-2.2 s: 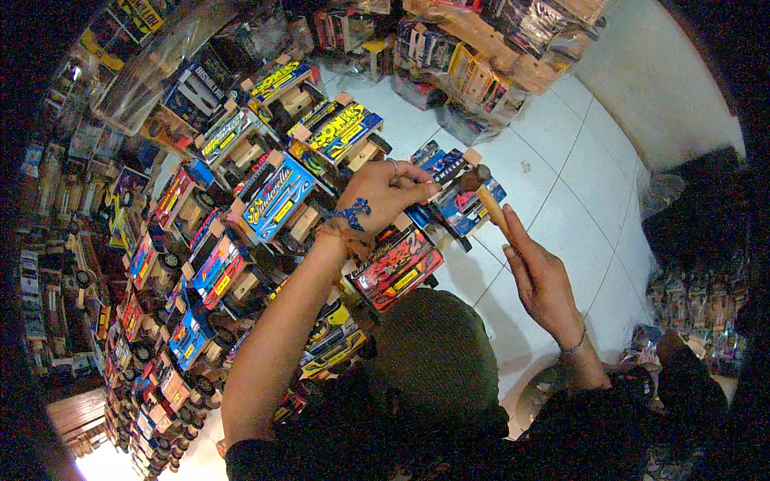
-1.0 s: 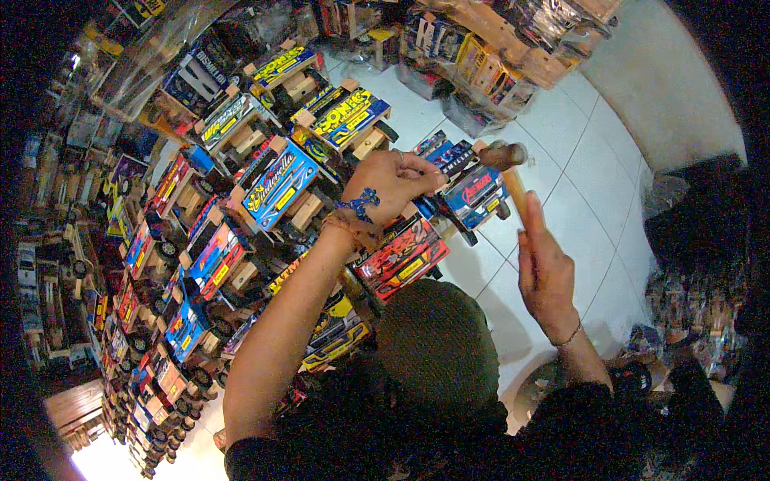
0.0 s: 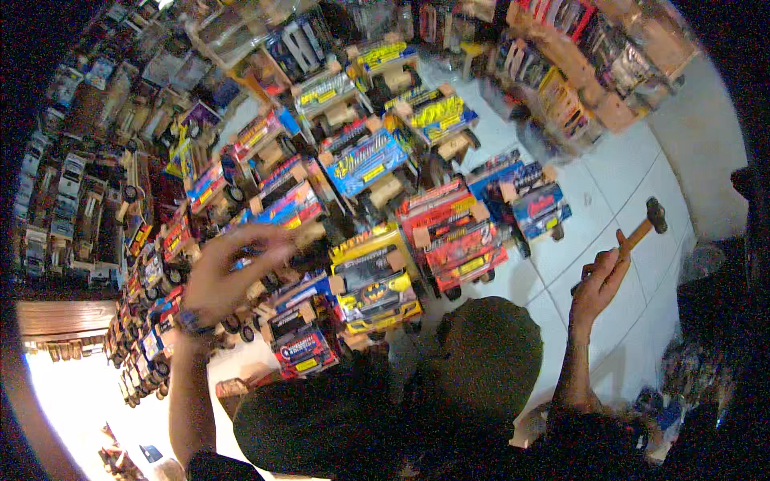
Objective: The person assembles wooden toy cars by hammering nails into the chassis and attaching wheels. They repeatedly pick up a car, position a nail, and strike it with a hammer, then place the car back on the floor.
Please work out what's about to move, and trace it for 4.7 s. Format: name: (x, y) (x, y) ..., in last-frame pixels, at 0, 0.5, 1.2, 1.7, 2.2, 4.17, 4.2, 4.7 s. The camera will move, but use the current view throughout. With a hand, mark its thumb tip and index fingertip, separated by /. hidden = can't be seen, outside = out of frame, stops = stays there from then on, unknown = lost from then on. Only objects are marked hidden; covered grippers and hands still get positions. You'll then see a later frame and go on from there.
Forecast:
wooden-handled hammer: (635, 237) (506, 322) hidden hidden (315, 398) hidden hidden hidden
cardboard box of nails and tools: (232, 394) (232, 394) (264, 437) (263, 455) outside outside stops
metal staple gun with yellow and black grip: hidden hidden outside outside outside outside outside (322, 463)
left hand: (283, 256)/(282, 242) (284, 439)/(285, 427) (304, 449)/(286, 452) (299, 470)/(290, 466) outside (347, 468)/(340, 469) (348, 459)/(341, 460) (307, 450)/(300, 445)
right hand: (608, 253)/(615, 235) (499, 319)/(508, 307) (391, 344)/(385, 329) (361, 363)/(358, 344) (325, 408)/(315, 393) (379, 366)/(380, 359) (386, 367)/(388, 360) (375, 370)/(359, 322)

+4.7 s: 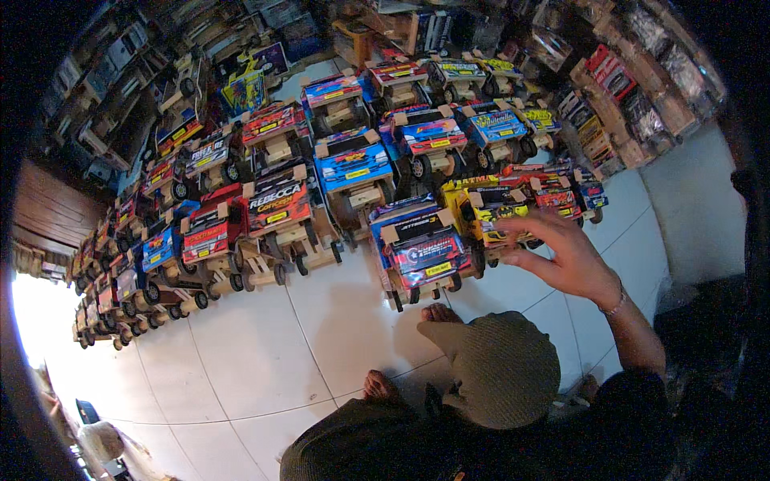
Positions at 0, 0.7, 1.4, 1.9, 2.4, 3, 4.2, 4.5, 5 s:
metal staple gun with yellow and black grip: (346, 443) (401, 233) (413, 225) (409, 223) (424, 219) (372, 244) (366, 233) stops
left hand: (297, 438)/(286, 432) (406, 275)/(362, 287) (423, 258)/(375, 264) (420, 266)/(377, 275) (437, 260)/(382, 281) (383, 285)/(325, 284) (369, 278)/(317, 262) (370, 274)/(318, 269) (366, 279)/(309, 266)
right hand: (515, 271)/(504, 227) (452, 292)/(439, 215) (446, 290)/(434, 219) (445, 288)/(434, 222) (441, 282)/(434, 211) (435, 293)/(379, 221) (433, 298)/(369, 228) stops

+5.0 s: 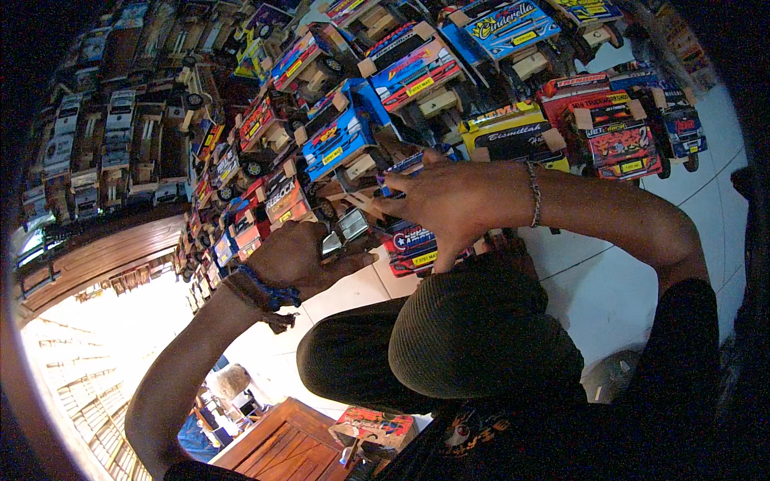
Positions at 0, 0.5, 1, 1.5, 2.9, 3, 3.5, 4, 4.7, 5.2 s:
metal staple gun with yellow and black grip: (349, 231) (349, 245) (337, 251) (336, 245) (338, 235) (338, 233) (344, 238) (358, 222) (437, 191) (426, 186)
left hand: (365, 266)/(326, 249) (374, 272)/(334, 251) (363, 276)/(329, 252) (362, 267)/(324, 249) (338, 261)/(342, 230) (342, 260)/(344, 231) (347, 267)/(338, 239) (375, 254)/(342, 225) (448, 219)/(419, 185) (438, 217)/(401, 185)
right hand: (448, 278)/(376, 205) (450, 277)/(372, 204) (444, 276)/(365, 205) (447, 275)/(366, 212) (442, 283)/(369, 210) (442, 281)/(367, 209) (445, 279)/(363, 204) (520, 232)/(477, 117) (500, 238)/(480, 147) (499, 250)/(468, 150)

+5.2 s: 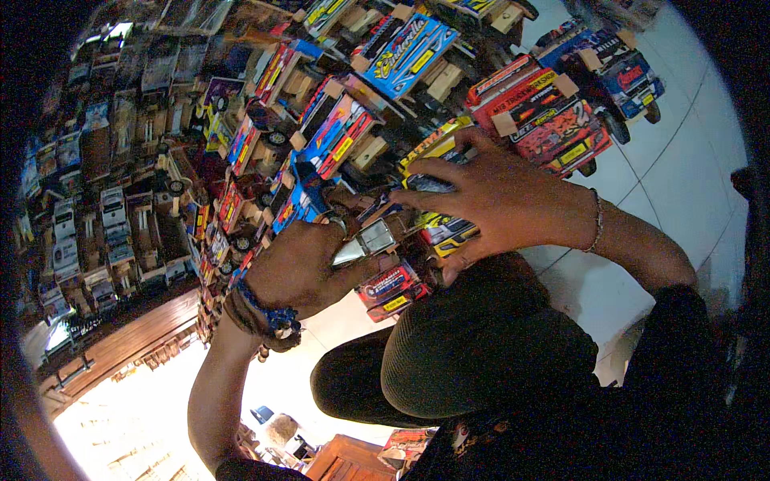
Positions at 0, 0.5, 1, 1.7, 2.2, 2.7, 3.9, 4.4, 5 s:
metal staple gun with yellow and black grip: (373, 239) (365, 252) (371, 254) (371, 252) (378, 242) (378, 238) (385, 232) (381, 260) (403, 232)
left hand: (385, 268)/(355, 242) (376, 282)/(358, 243) (383, 280)/(358, 246) (378, 283)/(355, 245) (389, 271)/(370, 234) (383, 268)/(366, 228) (414, 256)/(374, 233) (387, 276)/(362, 247) (427, 254)/(389, 222)
right hand: (456, 279)/(399, 197) (463, 273)/(408, 199) (459, 270)/(404, 201) (425, 213)/(421, 196) (418, 205)/(425, 192) (418, 201)/(427, 190) (416, 208)/(420, 196) (423, 204)/(416, 191) (514, 242)/(467, 132)

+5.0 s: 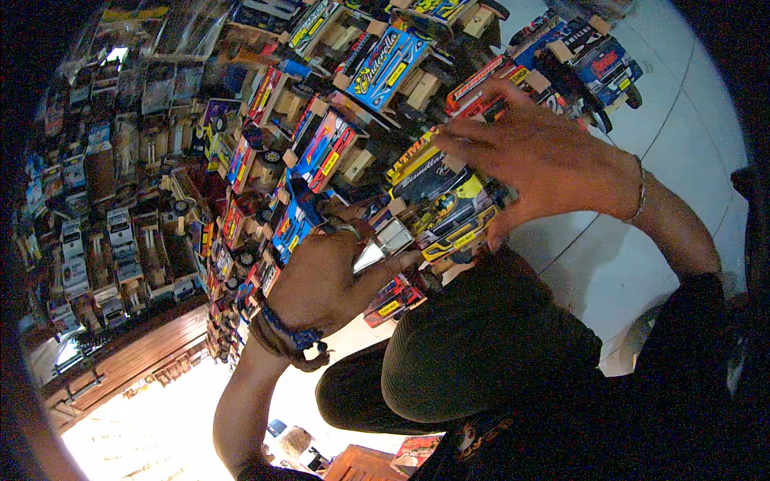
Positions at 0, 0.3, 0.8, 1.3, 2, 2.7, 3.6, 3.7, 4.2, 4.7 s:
metal staple gun with yellow and black grip: (390, 238) (411, 211) (415, 200) (413, 200) (407, 197) (415, 195) (355, 174) (310, 179) (362, 192) (476, 129)
left hand: (412, 258)/(377, 229) (432, 239)/(382, 235) (436, 229)/(380, 231) (443, 227)/(395, 231) (444, 222)/(404, 235) (459, 219)/(426, 218) (386, 221)/(371, 204) (343, 224)/(341, 210) (373, 237)/(364, 212) (525, 158)/(475, 180)
right hand: (499, 241)/(444, 138) (492, 250)/(438, 149) (487, 247)/(443, 157) (487, 249)/(446, 152) (485, 247)/(444, 158) (483, 250)/(443, 160) (502, 227)/(452, 111) (497, 233)/(453, 116) (582, 187)/(540, 59) (569, 176)/(527, 65)

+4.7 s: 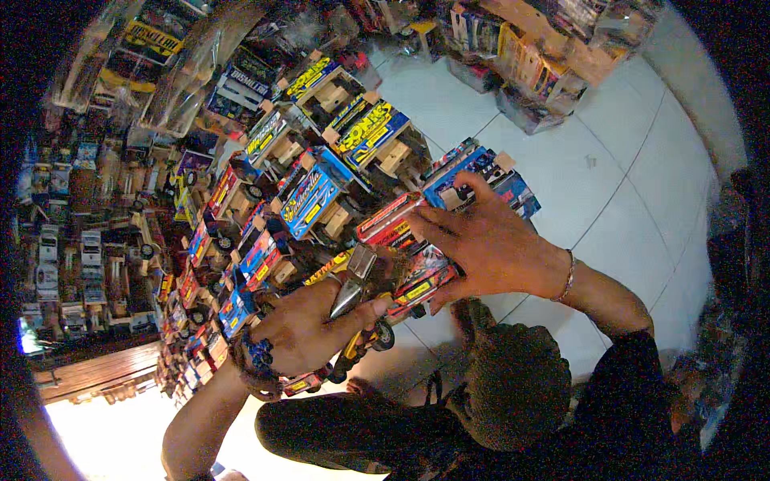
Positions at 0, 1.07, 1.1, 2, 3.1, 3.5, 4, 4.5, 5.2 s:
metal staple gun with yellow and black grip: (360, 273) (382, 261) (383, 260) (344, 305) (343, 299) (340, 299) (344, 300) (340, 304) (341, 297)
left hand: (384, 306)/(360, 306) (411, 289)/(372, 300) (411, 288)/(372, 300) (359, 331)/(328, 308) (367, 322)/(320, 306) (360, 324)/(323, 307) (372, 315)/(333, 309) (370, 324)/(335, 295) (371, 313)/(329, 304)
right hand: (440, 306)/(418, 212) (434, 304)/(415, 221) (434, 303)/(415, 220) (435, 315)/(373, 246) (415, 316)/(370, 263) (413, 313)/(368, 262) (411, 312)/(367, 261) stops

